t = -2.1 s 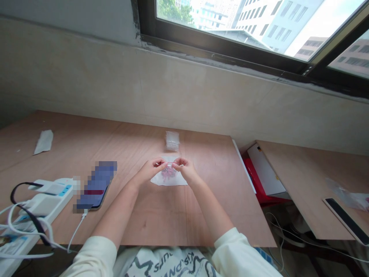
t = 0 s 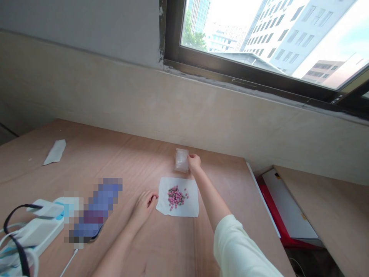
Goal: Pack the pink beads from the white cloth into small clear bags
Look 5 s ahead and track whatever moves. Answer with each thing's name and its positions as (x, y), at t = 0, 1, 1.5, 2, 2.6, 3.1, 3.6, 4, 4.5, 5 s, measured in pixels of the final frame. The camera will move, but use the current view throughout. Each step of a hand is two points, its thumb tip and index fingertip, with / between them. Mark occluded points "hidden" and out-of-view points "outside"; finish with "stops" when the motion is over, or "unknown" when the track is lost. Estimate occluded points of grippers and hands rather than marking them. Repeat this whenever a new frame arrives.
left hand: (156, 196)/(159, 199) (158, 204)/(158, 205) (160, 210)/(159, 213) (159, 215)/(158, 218) stops
right hand: (188, 156)/(188, 156) (211, 208)/(209, 215) (208, 209)/(205, 214) stops

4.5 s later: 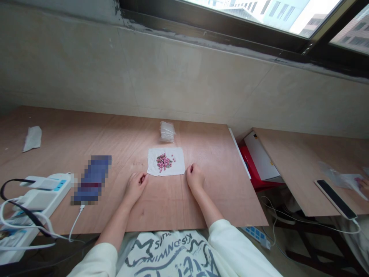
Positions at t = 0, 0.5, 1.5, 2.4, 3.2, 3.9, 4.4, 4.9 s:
small clear zip bag: (167, 130) (167, 130) (167, 130) (167, 130) (167, 130) (183, 127) (164, 114) (168, 117)
right hand: (191, 167)/(190, 171) (191, 167)/(190, 171) (191, 167)/(190, 171) (191, 167)/(190, 171) (170, 135)/(173, 128) (189, 127)/(185, 127) (169, 116)/(166, 116) (172, 117)/(170, 115)

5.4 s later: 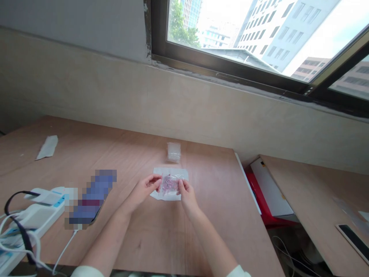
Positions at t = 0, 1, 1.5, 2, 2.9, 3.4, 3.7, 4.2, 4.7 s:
small clear zip bag: (170, 185) (158, 195) (156, 193) (158, 187) (156, 188) (154, 190) (157, 188) (157, 192) (154, 188)
left hand: (161, 179)/(163, 179) (159, 191)/(160, 194) (157, 196)/(161, 187) (153, 186)/(162, 182) (160, 193)/(163, 183) (158, 195)/(160, 186) (160, 193)/(161, 183) (160, 198)/(161, 187) (157, 191)/(158, 182)
right hand: (179, 178)/(175, 184) (161, 189)/(161, 197) (159, 193)/(160, 197) (162, 191)/(164, 195) (177, 186)/(180, 185) (179, 184)/(179, 184) (171, 183)/(171, 184) (164, 189)/(163, 191) (180, 182)/(178, 181)

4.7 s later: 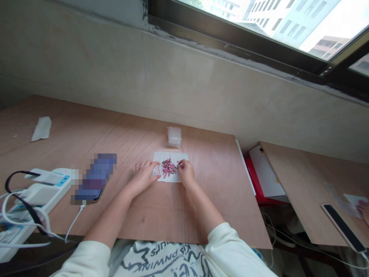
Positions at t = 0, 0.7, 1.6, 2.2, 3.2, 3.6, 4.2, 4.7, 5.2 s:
right hand: (181, 165)/(179, 165) (178, 161)/(178, 161) (178, 169)/(176, 169) (176, 170)/(177, 171) (174, 176)/(174, 172) (175, 174)/(176, 174) (167, 168)/(165, 168) (173, 172)/(172, 172) (175, 170)/(175, 170)

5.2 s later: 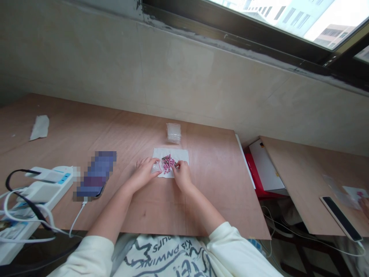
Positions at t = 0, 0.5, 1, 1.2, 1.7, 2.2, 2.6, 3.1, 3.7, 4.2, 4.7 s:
small clear zip bag: (156, 167) (157, 168) (160, 165) (161, 165) (164, 165) (160, 166) (160, 166) (164, 167) (163, 166) (164, 166) (169, 163)
left hand: (160, 170)/(160, 163) (161, 173)/(161, 165) (164, 170)/(164, 160) (157, 165)/(154, 155) (154, 164)/(157, 164) (147, 166)/(150, 166) (147, 165)/(152, 165) (154, 169)/(157, 167) (157, 168)/(159, 167) (158, 172)/(159, 169) (163, 157)/(164, 152)
right hand: (174, 166)/(175, 166) (176, 165)/(176, 166) (162, 165)/(161, 165) (166, 163)/(165, 164) (173, 159)/(172, 160) (169, 172)/(169, 171) (169, 173)/(167, 173) (179, 164)/(178, 164) (171, 160)/(170, 162) (173, 161)/(175, 160) (177, 158)/(175, 159)

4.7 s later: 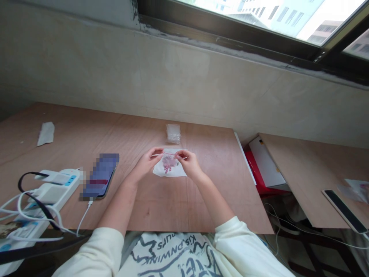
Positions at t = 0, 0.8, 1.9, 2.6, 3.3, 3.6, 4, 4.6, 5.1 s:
small clear zip bag: (169, 162) (168, 164) (170, 166) (171, 163) (169, 164) (171, 168) (171, 168) (200, 163) (210, 167)
left hand: (163, 156)/(163, 151) (163, 155)/(163, 159) (171, 161)/(169, 162) (169, 160)/(170, 162) (167, 157)/(165, 159) (169, 159)/(166, 160) (167, 158)/(165, 159) (154, 158)/(152, 158) (149, 166)/(149, 164)
right hand: (176, 157)/(175, 157) (177, 159)/(176, 160) (172, 161)/(174, 161) (176, 158)/(179, 161) (175, 156)/(176, 160) (177, 153)/(175, 159) (178, 154)/(177, 162) (201, 159)/(202, 162) (216, 165)/(221, 162)

